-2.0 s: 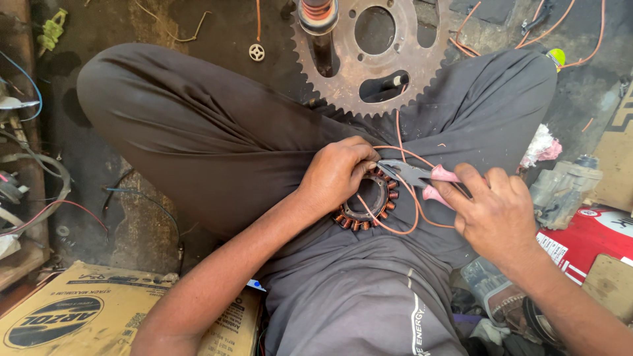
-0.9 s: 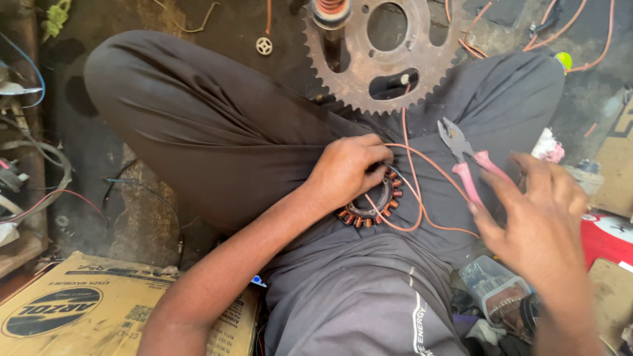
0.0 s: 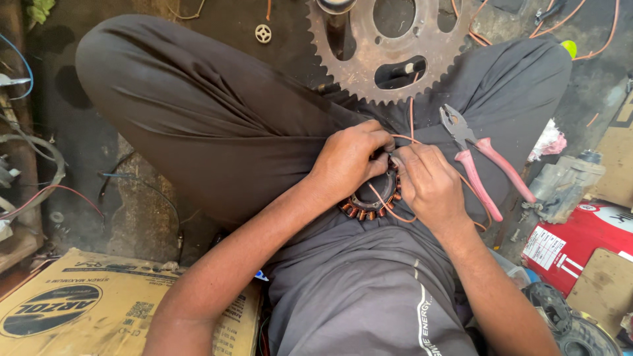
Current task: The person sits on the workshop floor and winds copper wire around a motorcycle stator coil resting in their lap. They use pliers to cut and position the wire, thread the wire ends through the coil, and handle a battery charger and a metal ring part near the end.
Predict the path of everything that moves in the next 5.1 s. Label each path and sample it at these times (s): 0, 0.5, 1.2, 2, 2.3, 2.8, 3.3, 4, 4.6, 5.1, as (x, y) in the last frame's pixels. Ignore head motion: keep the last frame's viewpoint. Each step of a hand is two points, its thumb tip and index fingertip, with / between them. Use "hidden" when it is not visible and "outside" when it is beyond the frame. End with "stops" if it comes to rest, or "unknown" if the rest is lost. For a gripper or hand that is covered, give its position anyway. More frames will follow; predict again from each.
stator coil with copper windings: (372, 188) (373, 189) (373, 188) (373, 188) (370, 188) (370, 181) (421, 222) (417, 203) (417, 224) (397, 210)
copper-colored stator lead wire: (402, 219) (402, 220) (401, 223) (401, 222) (401, 219) (454, 224) (441, 251) (432, 184) (455, 239) (430, 224)
left hand: (385, 163)/(389, 146) (385, 161)/(388, 147) (385, 162)/(386, 150) (381, 161)/(384, 147) (377, 154)/(386, 139) (340, 182)/(325, 168) (411, 273)/(400, 226) (426, 245)/(407, 198) (407, 205)/(430, 183) (385, 215)/(398, 200)
right hand: (401, 165)/(402, 151) (402, 164)/(405, 152) (394, 161)/(390, 158) (392, 163)/(398, 153) (389, 158)/(393, 147) (369, 199)/(376, 184) (467, 274)/(466, 250) (445, 199)/(441, 174) (497, 264)/(512, 245) (462, 249)/(464, 224)

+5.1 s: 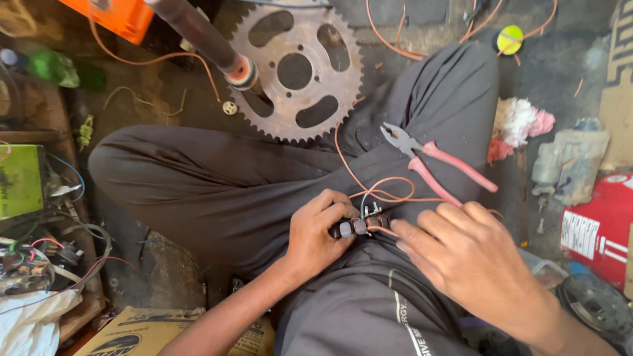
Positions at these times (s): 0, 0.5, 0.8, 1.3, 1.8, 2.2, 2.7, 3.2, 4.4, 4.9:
stator coil with copper windings: (358, 225) (371, 246) (373, 247) (375, 244) (375, 245) (376, 247) (378, 250) (368, 238) (346, 234) (344, 231)
copper-colored stator lead wire: (391, 232) (400, 233) (404, 235) (399, 231) (398, 238) (397, 234) (379, 229) (369, 238) (459, 196) (503, 168)
left hand: (352, 232)/(353, 217) (380, 264)/(366, 241) (385, 266)/(377, 228) (378, 243)/(383, 233) (373, 237)/(375, 233) (376, 234)/(383, 233) (382, 232)/(389, 230) (367, 245)/(369, 224) (367, 257)/(346, 233) (354, 248)/(341, 231)
right hand: (409, 251)/(402, 226) (417, 246)/(413, 230) (422, 252)/(421, 238) (422, 247)/(422, 231) (432, 258)/(429, 238) (428, 256)/(429, 237) (407, 248)/(407, 230) (409, 264)/(411, 246) (519, 192)/(540, 177) (595, 58)/(629, 43)

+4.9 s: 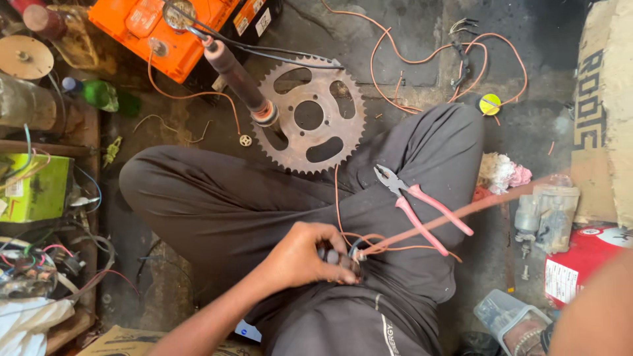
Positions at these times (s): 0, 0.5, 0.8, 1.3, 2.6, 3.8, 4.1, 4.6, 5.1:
stator coil with copper windings: (341, 259) (349, 257) (355, 254) (353, 257) (360, 264) (365, 259) (366, 259) (368, 265) (364, 256)
pink-handled pliers: (407, 195) (410, 196) (445, 214) (427, 265) (419, 257) (427, 258) (435, 259) (427, 283) (432, 287)
copper-colored stator lead wire: (475, 208) (365, 182) stops
left hand: (349, 276)/(338, 260) (364, 270)/(345, 255) (364, 268)/(352, 252) (362, 273)/(354, 256) (373, 283)/(361, 263) (370, 254)/(373, 252) (376, 258)/(379, 252) (378, 257)/(382, 261) (369, 249)/(372, 253)
right hand: (551, 129)/(575, 119) (417, 232)/(425, 206) (460, 242)/(462, 228) (469, 290)/(442, 270) (444, 275)/(425, 257) (462, 284)/(435, 259) (477, 291)/(442, 260) (460, 323)/(430, 289) (467, 334)/(435, 289)

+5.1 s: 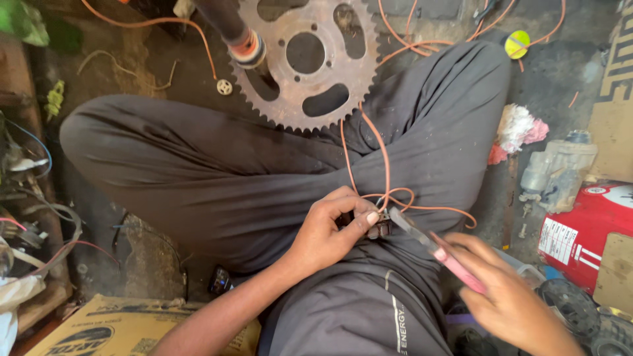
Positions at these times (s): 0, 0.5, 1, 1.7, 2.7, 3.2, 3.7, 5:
stator coil with copper windings: (369, 223) (364, 228) (355, 217) (351, 216) (343, 211) (348, 212) (356, 214) (359, 218)
pink-handled pliers: (437, 251) (418, 258) stops
copper-colored stator lead wire: (383, 148) (383, 148) (383, 148) (383, 148) (383, 148) (383, 148) (406, 13) (538, 62)
long loose copper-colored wire: (562, 15) (562, 15) (562, 15) outside outside outside outside outside
left hand: (375, 216)/(377, 219) (365, 220)/(364, 217) (354, 208)/(352, 205) (324, 202)/(330, 180) (318, 189)/(331, 182) (329, 185)/(341, 184) (348, 206)/(355, 202) (344, 213)/(353, 199)
right hand: (470, 297)/(440, 253) (472, 214)/(465, 196) (500, 22)/(497, 6) (483, 38)/(478, 22) outside unknown

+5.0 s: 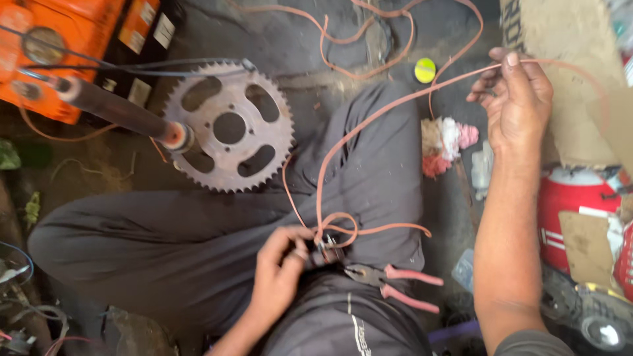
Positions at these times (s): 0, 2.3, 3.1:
stator coil with copper windings: (318, 255) (298, 305) (287, 278)
copper-colored stator lead wire: (405, 99) (455, 204) (377, 135)
left hand: (303, 254)/(309, 239) (299, 305)/(291, 278) (286, 266)/(273, 244)
right hand: (515, 59)/(501, 57) (613, 177)/(603, 160) (434, 156)/(418, 140)

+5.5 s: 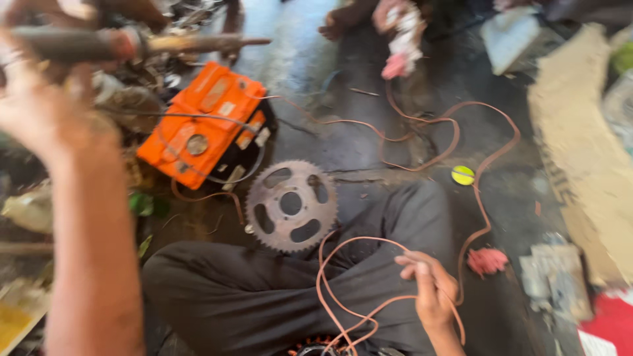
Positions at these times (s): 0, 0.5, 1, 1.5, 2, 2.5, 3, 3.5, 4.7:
copper-colored stator lead wire: (381, 240) (346, 310) (290, 288) (214, 291) (380, 265) (311, 224) (297, 231) (308, 231) (316, 230)
small black insulating sleeve: hidden hidden hidden hidden (506, 322) (361, 239) (352, 232) (358, 230) (341, 226)
left hand: (4, 33)/(23, 29) (350, 322)/(368, 283) (289, 315)/(293, 301) (226, 251)/(239, 253) (382, 272)/(388, 264) (313, 230)/(315, 221) (301, 240)/(302, 228) (311, 239)/(311, 228) (312, 233)/(320, 223)
right hand: (422, 263)/(409, 253) (371, 286)/(374, 287) outside (423, 273)/(433, 266) (501, 325)/(507, 317) (370, 252)/(371, 240) (357, 243)/(360, 229) (363, 240)/(366, 225) (355, 235)/(352, 217)

